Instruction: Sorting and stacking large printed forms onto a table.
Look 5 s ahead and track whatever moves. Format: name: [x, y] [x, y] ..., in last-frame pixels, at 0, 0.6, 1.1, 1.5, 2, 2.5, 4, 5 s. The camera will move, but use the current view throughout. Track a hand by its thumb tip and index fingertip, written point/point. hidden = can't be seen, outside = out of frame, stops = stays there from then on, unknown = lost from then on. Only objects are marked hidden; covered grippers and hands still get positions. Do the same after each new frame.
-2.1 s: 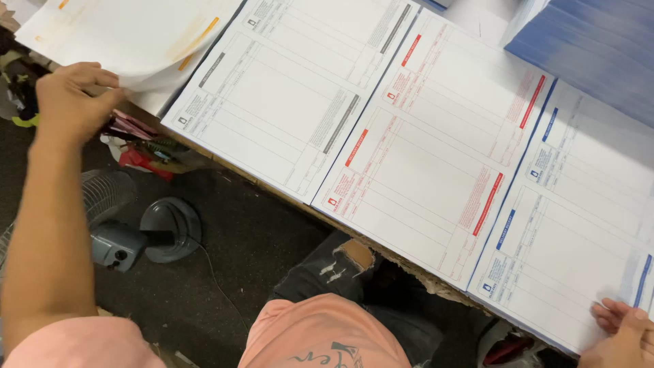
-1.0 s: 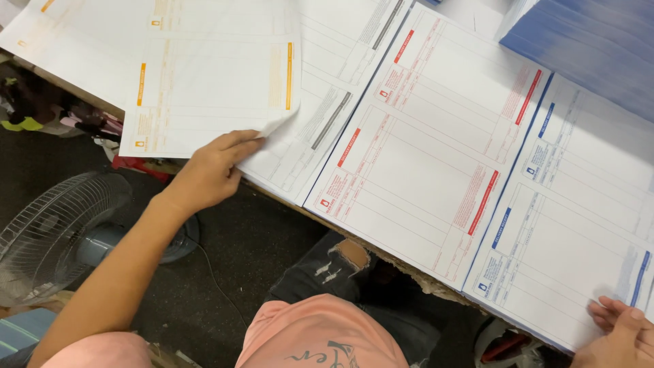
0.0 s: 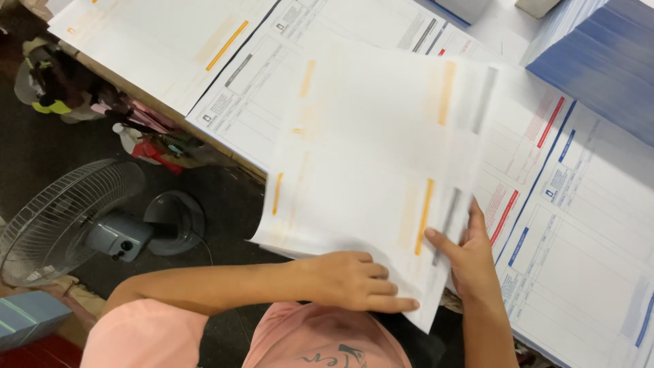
sheaf of printed forms with orange top sheet: [363, 174] [468, 147] [484, 159] [462, 150] [493, 156] [486, 164] [564, 219] [578, 232]
set of forms with orange top sheet: [153, 46] [153, 46] [153, 46] [153, 46] [158, 39] [130, 21] [325, 100] [472, 164]
left hand: [378, 296]/[415, 303] [392, 235]/[403, 227] [366, 230]/[373, 225] [390, 209]/[388, 205] [157, 99]/[160, 94] [104, 45]/[99, 40] [298, 163]/[294, 158] [432, 247]/[443, 240]
right hand: [434, 226]/[463, 194] [463, 244]/[504, 201] [505, 236]/[524, 190] [432, 258]/[436, 243] [543, 200]/[545, 191] [535, 202]/[539, 200] [573, 311]/[576, 311] [572, 314]/[578, 308]

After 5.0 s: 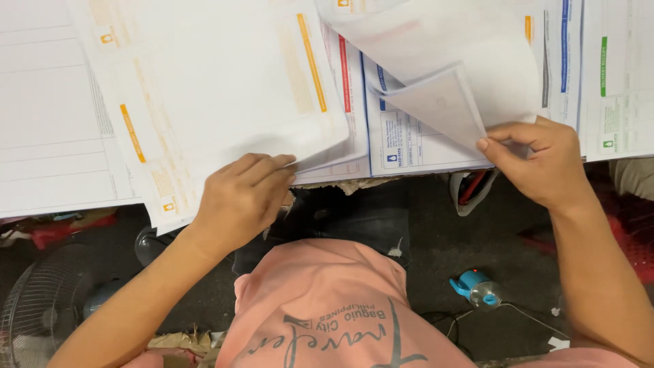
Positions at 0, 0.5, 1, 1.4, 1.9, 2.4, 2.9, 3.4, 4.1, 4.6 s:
sheaf of printed forms with orange top sheet: [450, 51] [498, 53] [608, 58] [626, 86] outside outside outside outside [523, 63] [468, 139]
set of forms with orange top sheet: [209, 82] [210, 71] [319, 82] [369, 80] [486, 81] [495, 76] [498, 68] [491, 85] hidden hidden
left hand: [288, 184]/[291, 170] [265, 166]/[261, 159] [358, 194]/[363, 183] [385, 205]/[420, 185] [457, 184]/[474, 171] [470, 168]/[473, 166] [487, 143]/[480, 136] [468, 200]/[483, 189] [478, 229]/[513, 218] [423, 205]/[433, 189]
right hand: [485, 146]/[488, 136] [519, 114]/[523, 116] [589, 164]/[611, 162] [650, 193]/[653, 189] outside outside outside [623, 141]/[651, 129] [499, 200]/[489, 178] [507, 265]/[494, 228]

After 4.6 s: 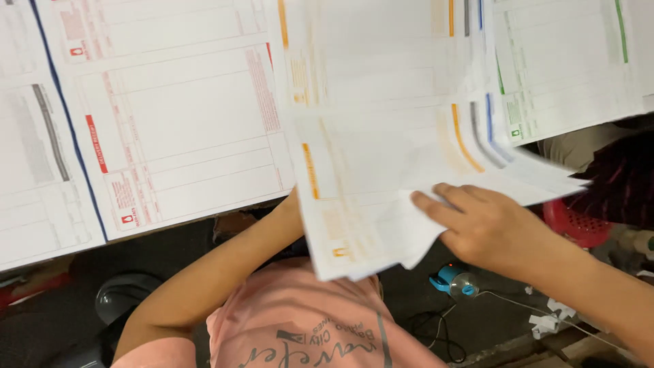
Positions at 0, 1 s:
left hand: [368, 191]/[375, 175] [368, 182]/[382, 147]

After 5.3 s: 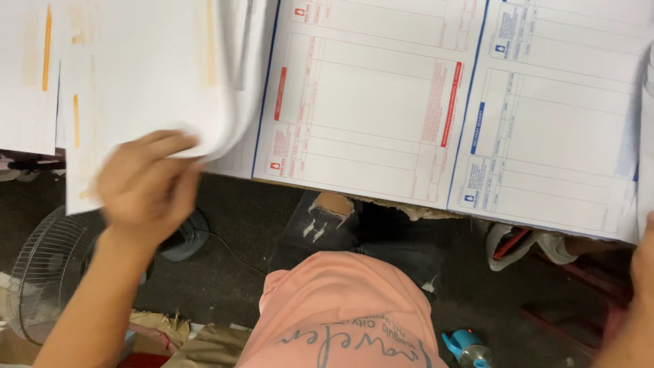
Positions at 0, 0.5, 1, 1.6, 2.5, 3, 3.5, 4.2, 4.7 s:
sheaf of printed forms with orange top sheet: [647, 143] outside outside outside outside outside outside outside outside
set of forms with orange top sheet: [148, 72] [372, 86] [388, 88] [524, 111] [565, 127] [609, 136] [641, 166] hidden hidden
left hand: [197, 154]/[185, 160] [399, 203]/[406, 187] [402, 157]/[397, 152] [577, 215]/[636, 209] [638, 186]/[626, 182] [638, 244]/outside outside outside outside
right hand: outside/[634, 221] [653, 206]/[653, 196] outside outside outside unknown

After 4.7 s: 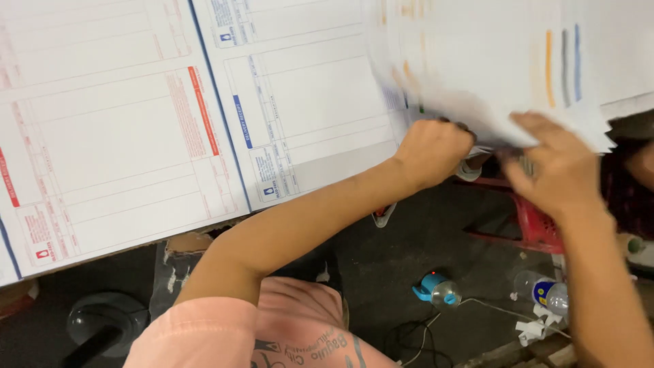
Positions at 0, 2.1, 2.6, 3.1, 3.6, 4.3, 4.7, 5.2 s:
sheaf of printed forms with orange top sheet: [485, 56] hidden hidden hidden [464, 42] [480, 63] stops
set of forms with orange top sheet: hidden outside outside outside outside outside [93, 133] [122, 121]
left hand: [454, 153]/[456, 151] outside unknown

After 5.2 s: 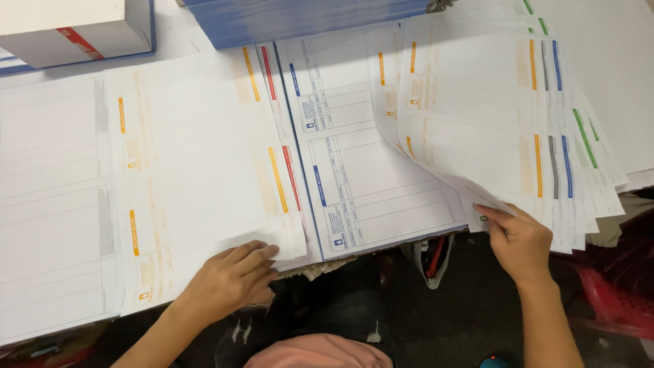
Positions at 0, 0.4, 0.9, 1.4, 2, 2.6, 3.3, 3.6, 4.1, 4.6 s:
sheaf of printed forms with orange top sheet: [480, 128] [471, 121] [536, 92] [571, 95] [565, 83] [570, 83] [486, 122] [468, 119] [581, 53] [492, 128]
set of forms with orange top sheet: [199, 174] [189, 163] [260, 160] [359, 141] [352, 136] [365, 132] hidden hidden hidden hidden
left hand: [269, 283]/[270, 267] [247, 251]/[246, 244] [320, 256]/[336, 241] [412, 240]/[420, 226] [401, 196]/[397, 190] [409, 218]/[449, 191] [505, 225]/[508, 214] [459, 218]/[460, 213] [473, 234]/[471, 221] [493, 213]/[494, 185]
right hand: [493, 219]/[481, 203] [500, 209]/[492, 195] [587, 167]/[589, 156] [605, 167]/[613, 150] [604, 162]/[611, 147] [625, 158]/[634, 138] [534, 214]/[533, 219] [501, 220]/[505, 204] [649, 154]/[633, 136] [534, 219]/[534, 213]

